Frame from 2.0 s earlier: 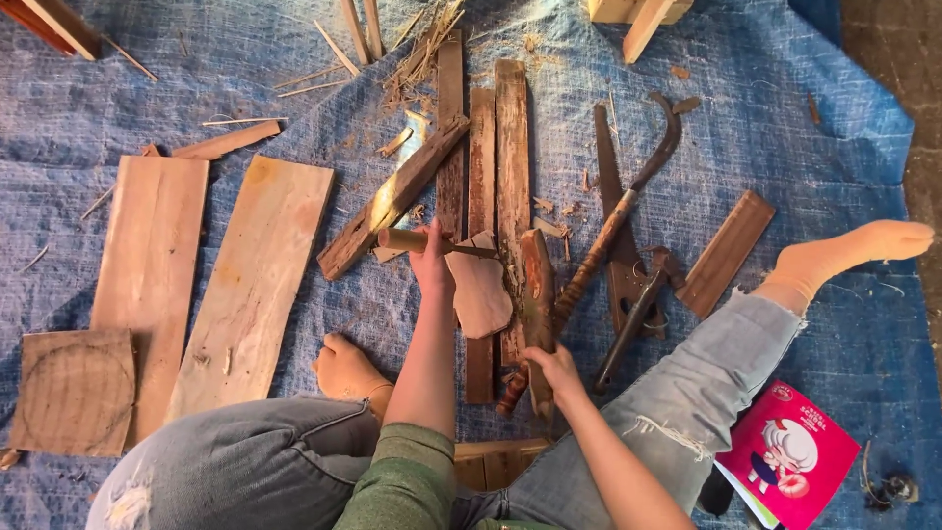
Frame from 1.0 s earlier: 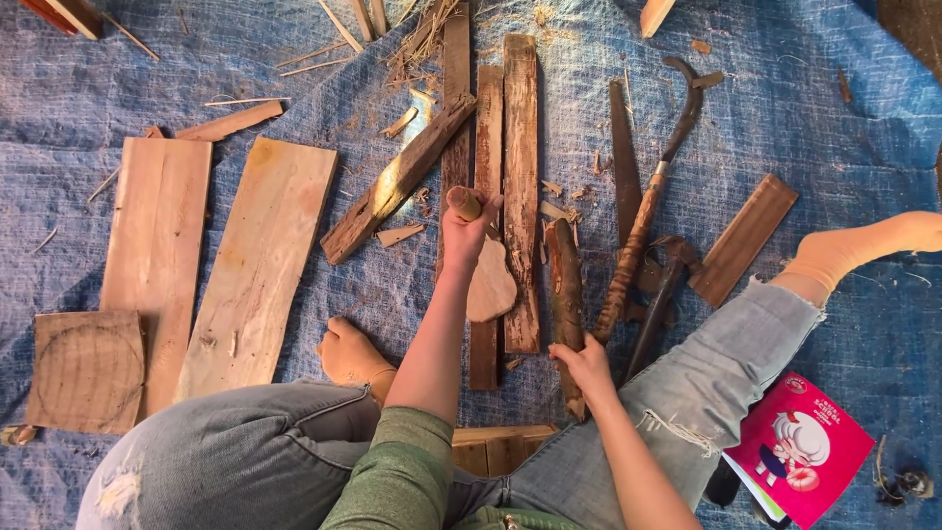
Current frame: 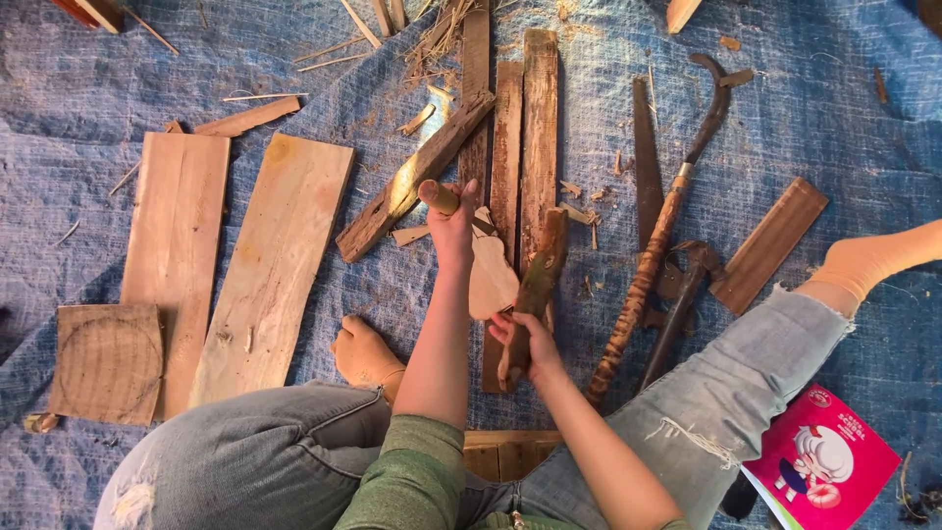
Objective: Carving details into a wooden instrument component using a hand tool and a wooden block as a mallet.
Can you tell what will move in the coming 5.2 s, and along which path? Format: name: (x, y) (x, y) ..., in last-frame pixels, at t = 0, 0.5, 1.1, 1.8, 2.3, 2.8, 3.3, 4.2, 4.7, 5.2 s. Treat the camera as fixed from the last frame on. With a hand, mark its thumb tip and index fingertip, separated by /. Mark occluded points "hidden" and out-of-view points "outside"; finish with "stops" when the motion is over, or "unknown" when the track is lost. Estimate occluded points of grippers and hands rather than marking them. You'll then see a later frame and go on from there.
chisel with wooden handle: (453, 206) (463, 203) (463, 202) (483, 207) (489, 211) (503, 224) (511, 225) (556, 295) (558, 293) (568, 298)
bark-covered wooden stick mallet: (533, 299) (580, 278) (585, 269) (659, 159) (560, 168) (571, 259) (591, 292) (585, 304) stops
small flat carved wood piece: (492, 274) (505, 273) (504, 267) (500, 294) (500, 294) (500, 294) (500, 294) (509, 296) (509, 290) (516, 285)
left hand: (472, 182)/(464, 194) (483, 185)/(477, 194) (487, 185)/(477, 196) (515, 195)/(500, 208) (518, 202)/(506, 212) (524, 235)/(516, 211) (536, 226)/(525, 223) (488, 281)/(475, 242) (497, 279)/(466, 260) (476, 262)/(475, 266)
right hand: (513, 317)/(512, 313) (552, 300)/(557, 288) (554, 295)/(565, 282) (604, 278)/(651, 238) (596, 270)/(624, 233) (584, 307)/(618, 267) (575, 332)/(590, 325) (583, 317)/(594, 303) (567, 325)/(570, 316) (590, 328)/(592, 315)

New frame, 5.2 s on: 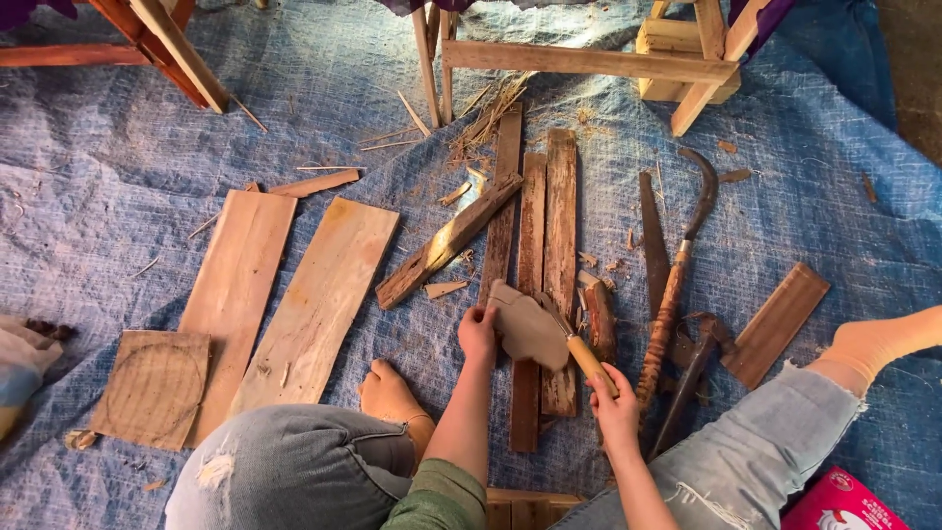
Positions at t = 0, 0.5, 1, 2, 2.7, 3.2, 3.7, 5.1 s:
chisel with wooden handle: (577, 347) (582, 345) (581, 347) (615, 334) (563, 297) (566, 285) (562, 262) (565, 239)
small flat carved wood piece: (530, 327) (538, 329) (541, 332) (523, 285) (548, 292) (555, 297) (551, 282) (551, 282)
left hand: (492, 309)/(491, 313) (504, 325)/(485, 313) (508, 312)/(494, 290) (508, 306)/(501, 305) (518, 314)/(502, 304) (527, 319)/(509, 311) (563, 295)/(565, 236) (588, 254)/(576, 239)
right hand: (598, 378)/(599, 365) (583, 386)/(596, 362) (579, 384)/(594, 366) (647, 361)/(662, 355) (580, 314)/(593, 293) (579, 296)/(588, 275) (562, 264)/(572, 248) (600, 359)/(603, 363)

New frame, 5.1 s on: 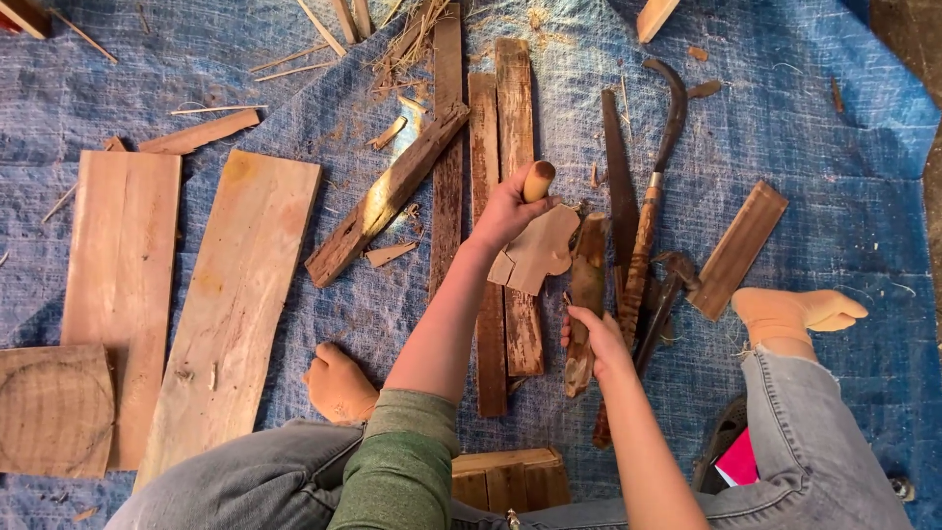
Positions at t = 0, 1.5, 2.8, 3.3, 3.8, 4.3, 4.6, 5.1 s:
bark-covered wooden stick mallet: (584, 302) (769, 160) (586, 204) (571, 314) (565, 324) (562, 324) (561, 324) (560, 314)
left hand: (562, 203)/(549, 185) (539, 195)/(536, 175) (549, 207)/(543, 183) stops
right hand: (572, 309)/(574, 310) (663, 247)/(750, 179) (569, 275)/(602, 262) (547, 336)/(557, 336) (543, 338)/(550, 348) (541, 341)/(545, 341) (540, 341)/(546, 339) (537, 342)/(546, 333)

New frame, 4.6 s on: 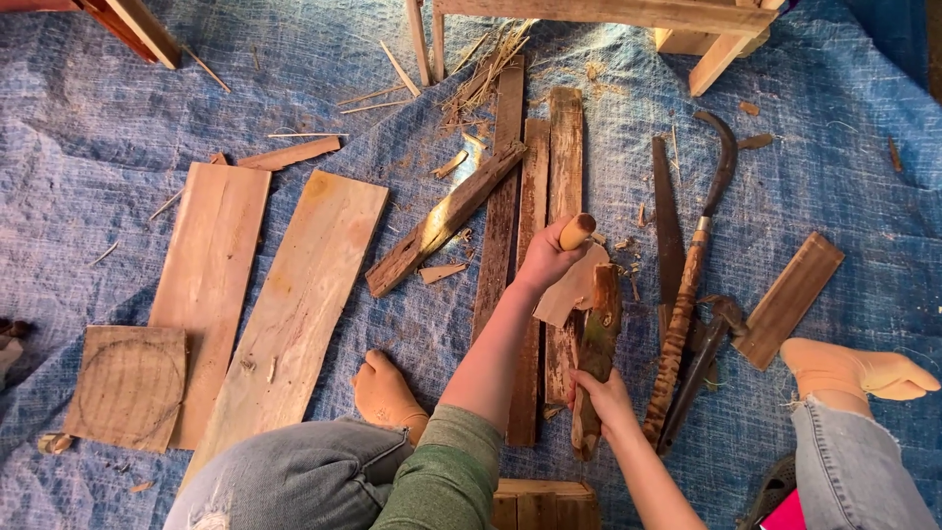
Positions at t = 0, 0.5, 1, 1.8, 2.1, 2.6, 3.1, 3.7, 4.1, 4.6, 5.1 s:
chisel with wooden handle: (575, 234) (573, 233) (547, 234) (549, 236) (524, 220) (530, 220) (548, 221) (548, 226) (554, 232) (560, 235) (558, 239)
bark-covered wooden stick mallet: (596, 356) (595, 347) (574, 347) (565, 330) (563, 322) (562, 322) (562, 324) (562, 328) (570, 337) (644, 223) (601, 253)
left hand: (589, 248)/(590, 229) (590, 247)/(590, 226) (575, 246)/(563, 234) (574, 235)/(564, 228) (555, 222)/(538, 213) (560, 225)/(545, 215) (578, 236)/(563, 217) (577, 243)/(564, 222) (584, 244)/(569, 230) (586, 248)/(573, 231) (581, 248)/(571, 239)
right hand: (574, 374)/(580, 373) (571, 374)/(580, 367) (553, 374)/(572, 366) (556, 368)/(588, 349) (555, 365)/(587, 345) (552, 368)/(583, 348) (554, 367)/(585, 349) (552, 372)/(583, 353) (553, 370)/(570, 360) (613, 305)/(652, 288) (612, 312)/(631, 301)

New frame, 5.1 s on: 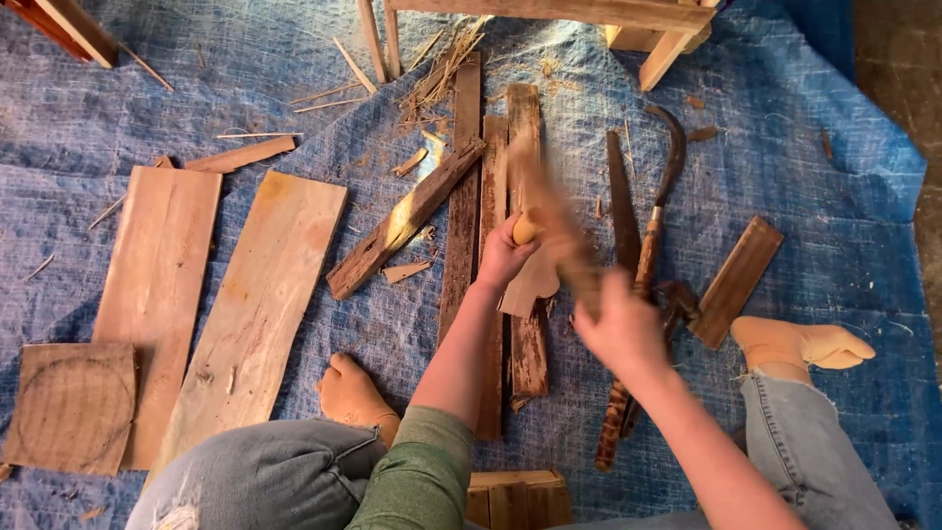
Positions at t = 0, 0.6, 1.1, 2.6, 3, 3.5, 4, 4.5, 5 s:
chisel with wooden handle: (525, 230) (523, 236) (508, 235) (516, 266) (418, 214) (471, 236) (482, 232) (490, 230) (505, 240)
bark-covered wooden stick mallet: (567, 243) (597, 230) (604, 225) (523, 289) (517, 274) (513, 270) (515, 268) (517, 268) (643, 182)
left hand: (548, 238)/(537, 228) (549, 248)/(532, 233) (536, 248)/(523, 233) (541, 280)/(529, 268) (448, 203)/(432, 209) (500, 232)/(486, 238) (511, 234)/(498, 239) (519, 242)/(506, 250) (525, 247)/(514, 251)
right hand: (579, 300)/(597, 288) (593, 300)/(628, 278) (579, 291)/(614, 260) (521, 325)/(543, 299) (520, 323)/(541, 297) (518, 322)/(540, 294) (519, 322)/(540, 294) (520, 322)/(541, 294) (623, 252)/(645, 230)

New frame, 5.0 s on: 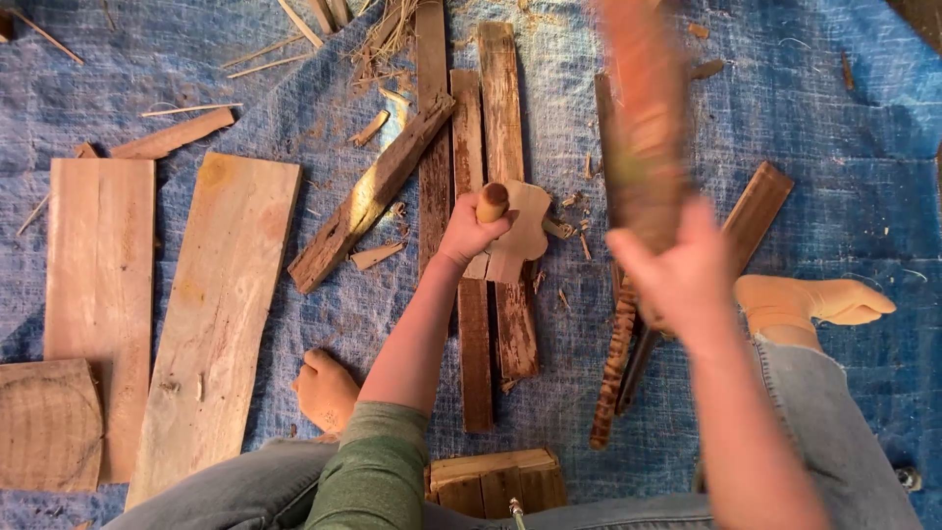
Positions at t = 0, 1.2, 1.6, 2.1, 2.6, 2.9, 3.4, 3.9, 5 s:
chisel with wooden handle: (490, 206) (500, 210) (500, 210) (444, 171) (403, 182) (419, 176) (444, 177) (456, 178) (468, 177)
bark-covered wooden stick mallet: (649, 147) (602, 163) (858, 148) (629, 274) (577, 191) (563, 186) (557, 197) (553, 207) (546, 209)
small flat carved wood piece: (511, 233) (511, 233) (511, 233) (511, 233) (519, 217) (510, 213) stops
left hand: (513, 213)/(500, 218) (517, 227)/(505, 227) (515, 229)/(510, 225) (477, 176)/(468, 180) (426, 157)/(417, 168) (450, 161)/(438, 171) (477, 163)/(462, 178) (494, 171)/(474, 184) (507, 176)/(486, 182)
right hand: (623, 233)/(649, 206) (602, 265)/(620, 214) (731, 246)/(822, 172) (596, 318)/(611, 312) (551, 214)/(570, 205) (530, 209)/(558, 203) (522, 220)/(568, 214) (519, 225)/(563, 219) (511, 231)/(551, 221)

